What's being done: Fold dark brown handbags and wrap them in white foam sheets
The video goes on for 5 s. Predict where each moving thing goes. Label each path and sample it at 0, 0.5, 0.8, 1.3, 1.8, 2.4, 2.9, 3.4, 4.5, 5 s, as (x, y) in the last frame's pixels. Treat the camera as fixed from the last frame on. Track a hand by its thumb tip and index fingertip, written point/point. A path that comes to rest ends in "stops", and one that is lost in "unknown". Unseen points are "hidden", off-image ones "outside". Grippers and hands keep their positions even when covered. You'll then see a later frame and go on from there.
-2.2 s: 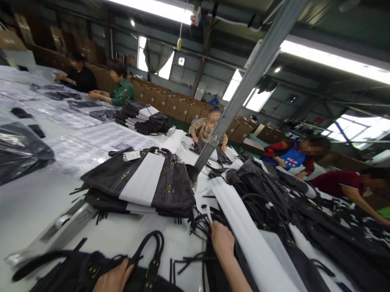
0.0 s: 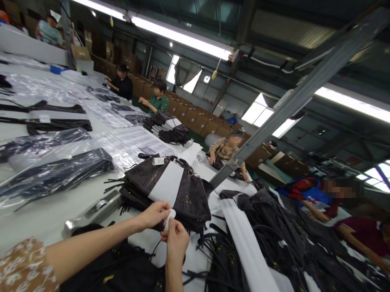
dark brown handbag: (113, 269) (115, 272) (114, 273) (112, 272) (115, 270) (116, 268) (114, 274) (118, 285) outside outside
small white foam tie strip: (169, 218) (169, 219) (170, 219) (170, 216) (171, 211) (171, 207) (174, 208) (166, 206) stops
white foam sheet: (148, 241) (148, 241) (148, 241) (148, 241) (148, 241) (148, 241) (148, 241) (148, 241) (148, 241) (152, 234)
left hand: (173, 211)/(170, 214) (172, 214)/(170, 217) (173, 215)/(172, 219) (170, 215)/(170, 210) (174, 213)/(171, 216) (174, 215)/(177, 218) (168, 216)/(176, 219) (155, 223)/(164, 218) (132, 277)/(140, 255) (136, 269)/(136, 257)
right hand: (172, 215)/(167, 221) (169, 216)/(166, 226) (172, 217)/(169, 223) (175, 217)/(173, 217) (177, 210)/(174, 215) (179, 205)/(177, 209) (186, 201)/(185, 203) (171, 243)/(174, 235) (159, 245)/(163, 241) (154, 241)/(155, 242)

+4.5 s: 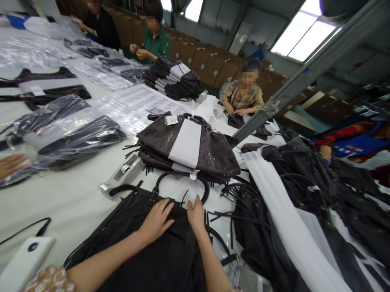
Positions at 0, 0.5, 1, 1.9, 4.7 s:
dark brown handbag: (146, 251) (153, 245) (152, 241) (154, 241) outside
left hand: (171, 223)/(174, 208) (173, 218)/(171, 209) (171, 212)/(171, 209) (173, 207)/(170, 206) outside/(125, 280)
right hand: (189, 200)/(192, 196) (184, 197)/(185, 197) (186, 182)/(186, 184) (196, 179)/(194, 177) outside

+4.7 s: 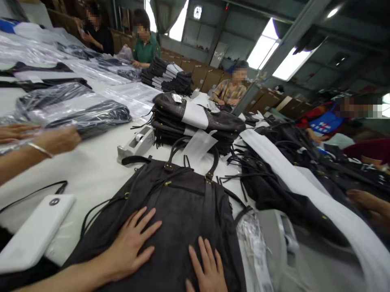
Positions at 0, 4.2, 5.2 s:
dark brown handbag: (168, 231) (177, 239) (177, 220)
left hand: (149, 242)/(162, 222) (231, 214)/(226, 213) (240, 261)/(233, 238)
right hand: (192, 276)/(188, 248) (247, 229)/(240, 231) (222, 218)/(224, 203)

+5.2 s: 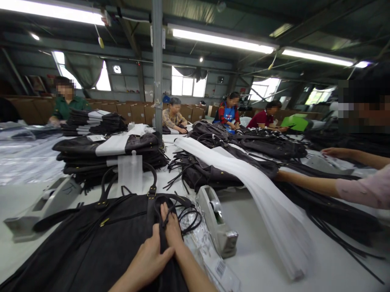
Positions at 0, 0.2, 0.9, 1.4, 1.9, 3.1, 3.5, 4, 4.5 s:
dark brown handbag: (104, 250) (97, 262) outside (100, 262) (106, 258) (101, 269) (98, 267) (91, 272) (99, 269)
left hand: (171, 243)/(166, 227) (171, 257)/(170, 235) (170, 250)/(163, 256) (163, 216)/(163, 209) (164, 218)/(166, 209) (167, 208)/(168, 199) (172, 213)/(168, 199) stops

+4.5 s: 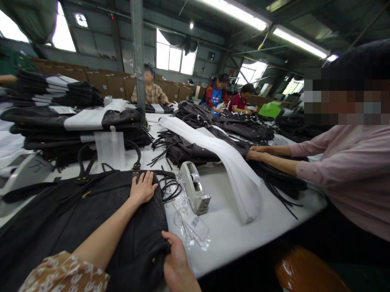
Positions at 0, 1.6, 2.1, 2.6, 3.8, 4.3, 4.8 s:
dark brown handbag: (88, 230) (82, 230) (75, 228) (69, 208) (64, 217) (64, 220) (68, 220)
left hand: (157, 183)/(153, 172) (150, 178)/(152, 167) (23, 208)/(19, 203) (43, 210)/(52, 199) (40, 187)/(45, 194) (45, 191)/(47, 179) (47, 181)/(50, 182)
right hand: (165, 223)/(154, 225) (144, 199)/(145, 184) unknown

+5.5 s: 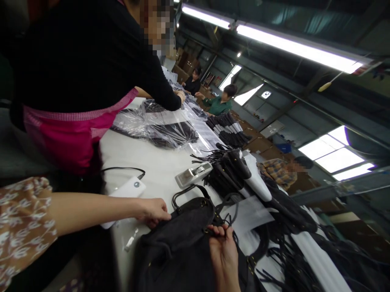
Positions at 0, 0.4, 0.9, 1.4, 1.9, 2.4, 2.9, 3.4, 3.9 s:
dark brown handbag: (189, 255) (194, 264) (194, 265) (189, 265) (191, 263) (188, 260) (191, 251) (189, 246) (186, 244)
left hand: (171, 218)/(168, 218) (159, 245)/(161, 237) (188, 223)/(186, 226) (182, 222)/(182, 224) (175, 249)/(178, 248) (165, 221)/(158, 235) (167, 248)/(156, 260) (172, 238)/(160, 253) (168, 246)/(161, 260)
right hand: (231, 223)/(227, 227) (229, 221)/(222, 223) (188, 234)/(184, 241) (195, 223)/(191, 224) (190, 229)/(184, 228) (182, 217)/(189, 221) (195, 215)/(193, 206) (192, 208)/(192, 196) (204, 204)/(204, 199)

